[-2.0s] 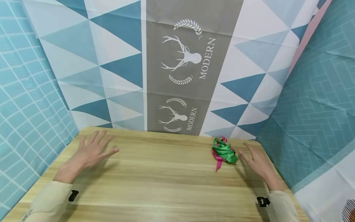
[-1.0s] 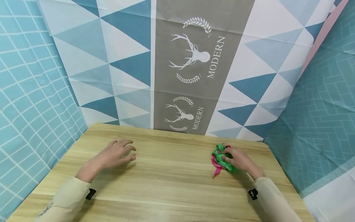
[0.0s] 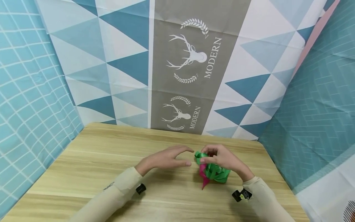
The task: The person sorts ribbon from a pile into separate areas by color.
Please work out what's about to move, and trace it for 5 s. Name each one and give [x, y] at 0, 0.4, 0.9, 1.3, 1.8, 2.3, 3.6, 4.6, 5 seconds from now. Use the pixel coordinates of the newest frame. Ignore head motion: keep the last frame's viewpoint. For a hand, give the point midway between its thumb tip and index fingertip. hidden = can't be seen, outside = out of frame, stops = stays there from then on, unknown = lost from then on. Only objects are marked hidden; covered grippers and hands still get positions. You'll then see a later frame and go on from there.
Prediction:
green satin ribbon: [200, 157] [202, 158] [198, 155] [198, 146] [190, 137] [181, 133] [185, 138] [179, 129] [176, 132]
left hand: [189, 159] [197, 160] [196, 159] [188, 148] [164, 137] [145, 131] [134, 129] [117, 121] [109, 124]
right hand: [198, 161] [200, 159] [198, 156] [204, 148] [210, 140] [213, 135] [242, 133] [237, 140] [235, 142]

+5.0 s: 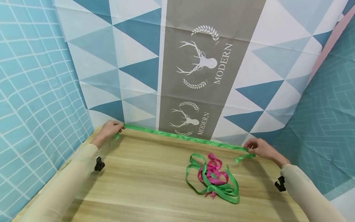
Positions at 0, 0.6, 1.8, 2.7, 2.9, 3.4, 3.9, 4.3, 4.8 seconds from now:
green satin ribbon: [204, 175] [204, 175] [204, 175] [199, 171] [193, 166] [189, 160] [187, 144] [186, 141] [186, 138]
left hand: [118, 127] [107, 133] unknown
right hand: [245, 149] [248, 148] [252, 138] [192, 158] [190, 156] [192, 156] [210, 147] [223, 146] [235, 147]

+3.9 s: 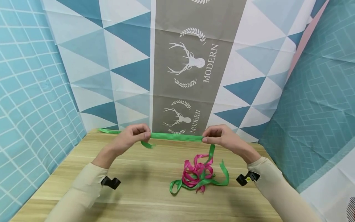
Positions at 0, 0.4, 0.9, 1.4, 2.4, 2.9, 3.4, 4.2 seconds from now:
left hand: [145, 138] [133, 132] [124, 128] [116, 128] [119, 137] [119, 136] [119, 124] [153, 158]
right hand: [201, 141] [213, 140] [224, 141] [229, 141] [222, 143] [221, 146] [230, 140] [201, 183]

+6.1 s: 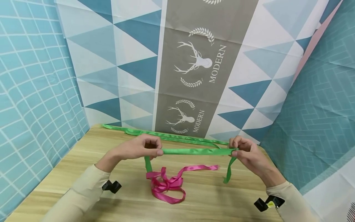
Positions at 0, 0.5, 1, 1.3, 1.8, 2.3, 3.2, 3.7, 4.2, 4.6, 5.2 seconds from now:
green satin ribbon: [196, 152] [190, 140] [178, 141] [173, 142] stops
pink satin ribbon: [165, 182] [165, 182] [165, 182] [165, 182] [165, 182] [165, 182] [167, 177] [179, 183] [189, 170] [189, 153] [178, 141]
left hand: [155, 156] [132, 139] [118, 136] [113, 134] [114, 133] [120, 128] [164, 174] [177, 185] [167, 177] [155, 156] [130, 138]
right hand: [233, 153] [241, 143] [226, 148] [220, 150] [219, 150] [222, 140] [194, 164] [188, 180] [205, 166] [218, 152] [216, 147]

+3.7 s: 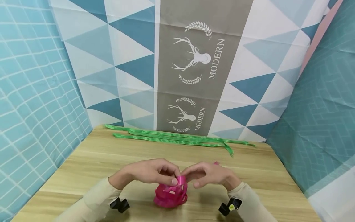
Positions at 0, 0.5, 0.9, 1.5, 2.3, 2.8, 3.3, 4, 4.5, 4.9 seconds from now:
pink satin ribbon: [176, 184] [186, 171] [186, 153] [176, 141] [171, 149] [169, 154] stops
pink satin ribbon: [175, 200] [175, 200] [175, 200] [175, 200] [175, 200] [175, 200] [175, 200] [183, 200] [176, 194] [183, 170]
left hand: [174, 186] [164, 178] [151, 156] [129, 138] [112, 147] [104, 150] [109, 135] [156, 158] [167, 174] [177, 183]
right hand: [185, 180] [204, 166] [217, 152] [216, 146] [220, 152] [221, 158] [221, 152] [182, 187] [183, 183] [191, 171]

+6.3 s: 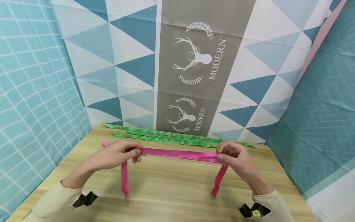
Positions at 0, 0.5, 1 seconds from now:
pink satin ribbon: [180, 154] [174, 152] [172, 155]
left hand: [137, 156] [120, 148] [110, 150]
right hand: [216, 156] [223, 157] [229, 162]

